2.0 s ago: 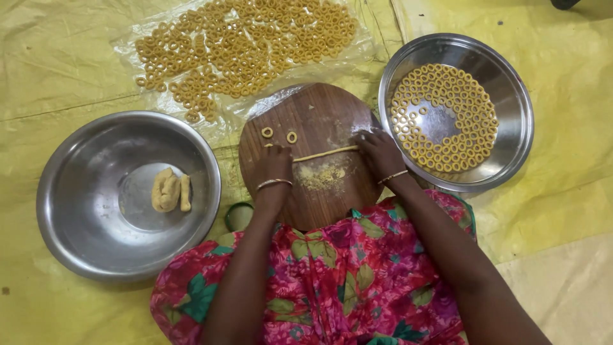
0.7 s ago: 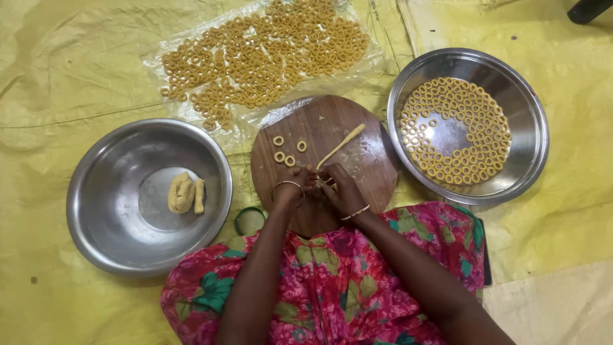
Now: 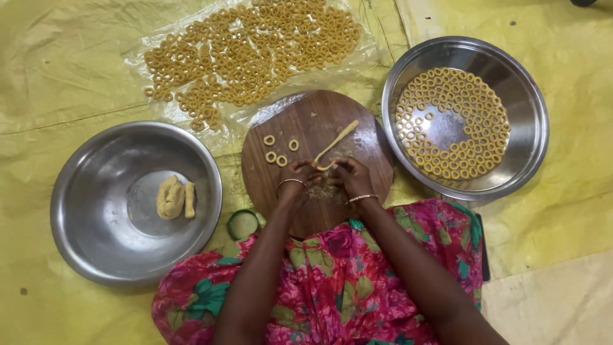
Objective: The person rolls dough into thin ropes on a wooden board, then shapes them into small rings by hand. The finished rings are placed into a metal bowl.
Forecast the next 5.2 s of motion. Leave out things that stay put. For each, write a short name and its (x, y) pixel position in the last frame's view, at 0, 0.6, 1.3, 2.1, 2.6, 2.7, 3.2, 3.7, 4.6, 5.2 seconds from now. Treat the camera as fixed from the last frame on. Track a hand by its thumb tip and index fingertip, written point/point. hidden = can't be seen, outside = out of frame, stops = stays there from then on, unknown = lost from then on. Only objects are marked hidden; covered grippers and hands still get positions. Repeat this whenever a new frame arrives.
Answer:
small dough ring: (325, 168) (320, 167) (319, 167) (314, 162) (320, 163) (320, 164) (320, 164) (320, 164) (312, 163) (270, 179)
left hand: (313, 164)/(313, 162) (313, 159)/(315, 160) (320, 164)/(317, 162) (308, 155)/(306, 152) (316, 159)/(316, 158) (316, 159)/(316, 158) (314, 161)/(312, 150) (315, 162)/(314, 155) (307, 161)/(304, 154) (265, 173)/(265, 172)
right hand: (335, 167)/(333, 162) (328, 167)/(326, 162) (328, 167)/(322, 156) (325, 165)/(323, 155) (325, 163)/(323, 156) (326, 163)/(323, 156) (329, 161)/(326, 157) (328, 160)/(323, 156) (325, 163)/(322, 156) (331, 163)/(328, 157)

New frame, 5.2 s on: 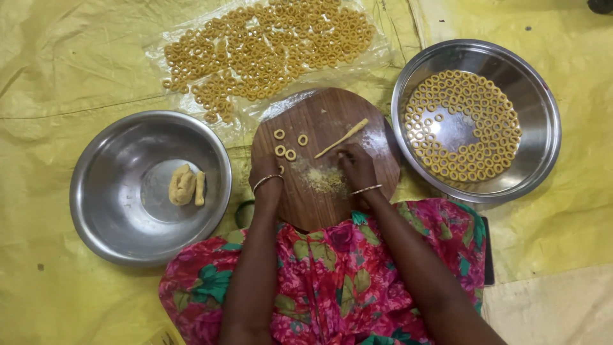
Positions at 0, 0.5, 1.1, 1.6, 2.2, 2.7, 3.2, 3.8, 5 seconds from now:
dough rope: (342, 139) (342, 141) (348, 137) (354, 131) (359, 129) (360, 128) (368, 123) (365, 129) (357, 129)
small dough ring: hidden hidden hidden hidden (346, 143) (347, 146) (346, 141) hidden (324, 159)
left hand: (275, 164)/(276, 163) (276, 164)/(276, 155) (301, 157)/(301, 151) (333, 139)/(339, 150) (340, 143)/(339, 140) (342, 141)/(341, 142) (343, 143)/(341, 140) (305, 144)/(302, 139) (322, 154)/(322, 153)
right hand: (340, 157)/(337, 151) (369, 143)/(360, 130) (325, 163)/(322, 155) (345, 154)/(344, 144) (355, 143)/(356, 138) (357, 145)/(352, 138) (352, 144)/(349, 134) (351, 147)/(349, 141) (332, 154)/(329, 149)

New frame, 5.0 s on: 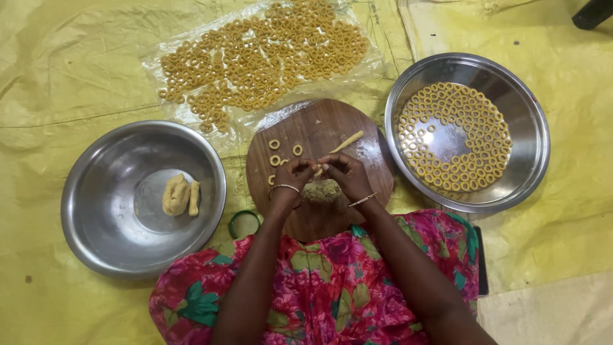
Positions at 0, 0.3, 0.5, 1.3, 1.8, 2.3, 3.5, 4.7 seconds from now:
dough rope: (348, 142) (348, 142) (348, 142) (348, 142) (348, 142) (348, 142) (326, 155) (327, 153)
small dough ring: (318, 171) (320, 169) (319, 164) (320, 162) (274, 156) (264, 165) hidden hidden
left hand: (315, 166)/(315, 165) (314, 167)/(312, 156) (312, 164)/(311, 153) (307, 162)/(306, 156) (273, 156)/(273, 150) (257, 163)/(257, 161) (273, 167)/(270, 156) (279, 160)/(278, 153)
right hand: (326, 166)/(323, 161) (328, 164)/(326, 158) (333, 160)/(328, 155) (330, 163)/(329, 157) (351, 151)/(348, 144) (362, 150)/(357, 142) (319, 183)/(318, 155) (325, 166)/(328, 140)

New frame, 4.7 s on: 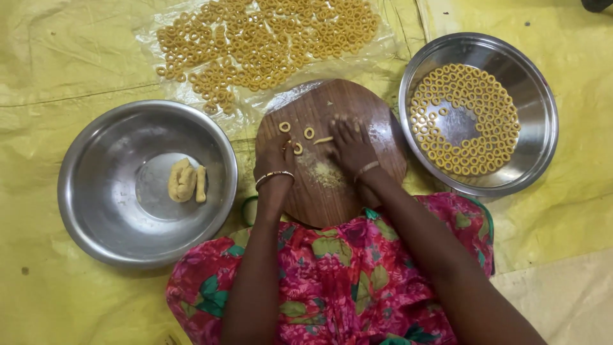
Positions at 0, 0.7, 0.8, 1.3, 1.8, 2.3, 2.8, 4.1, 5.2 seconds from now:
dough rope: (336, 137) (340, 135) (341, 142) (345, 137) (350, 136) (354, 141) (358, 146) (358, 126) (357, 141)
right hand: (330, 151)/(332, 124) (334, 146)/(338, 119) (340, 158)/(343, 132) (344, 149)/(350, 122) (349, 148)/(357, 119) (362, 158)/(368, 129) (382, 155)/(382, 134) (343, 140)/(352, 111) (350, 167)/(343, 147)

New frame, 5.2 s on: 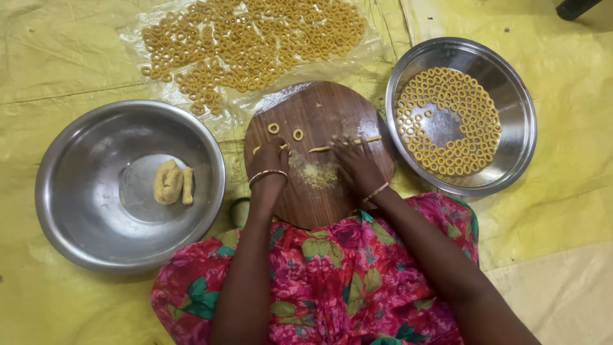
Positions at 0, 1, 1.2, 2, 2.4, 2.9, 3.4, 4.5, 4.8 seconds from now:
dough rope: (345, 144) (347, 142) (348, 142) (347, 150) (334, 156) (333, 157) (333, 154) (333, 159) (335, 160)
right hand: (338, 170)/(332, 150) (315, 151)/(315, 145) (324, 149)/(323, 140) (362, 145)/(355, 141) (350, 147)/(348, 139) (322, 194)/(312, 172) (305, 190)/(302, 164) (312, 199)/(312, 171) (319, 190)/(318, 163)

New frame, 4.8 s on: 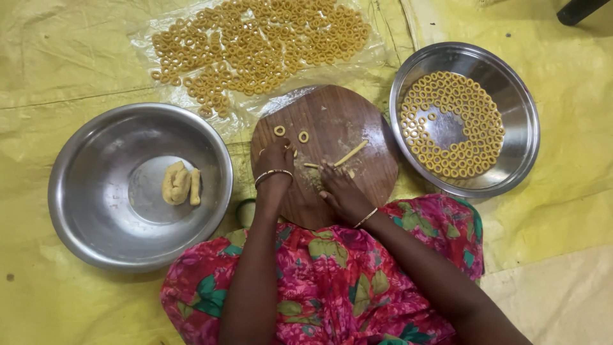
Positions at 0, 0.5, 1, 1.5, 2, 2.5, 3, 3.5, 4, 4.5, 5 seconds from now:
dough rope: (338, 163) (338, 157) (334, 167) (329, 162) (325, 153) (328, 150) (333, 152) (335, 157) (340, 161) (341, 157) (338, 147)
left hand: (293, 146)/(289, 142) (293, 146)/(290, 148) (301, 173)/(304, 164) (293, 170)/(294, 165) (286, 164)/(286, 158) (287, 164)/(284, 155) (287, 164)/(287, 155) (290, 163)/(285, 157) stops
right hand: (323, 192)/(322, 166) (307, 180)/(312, 152) (356, 161)/(349, 147) (362, 157)/(358, 151) (319, 170)/(322, 141) (323, 167)/(328, 139) (334, 171)/(339, 142) (343, 176)/(348, 150) (354, 186)/(358, 158) (354, 173)/(360, 148) (334, 165)/(341, 137)

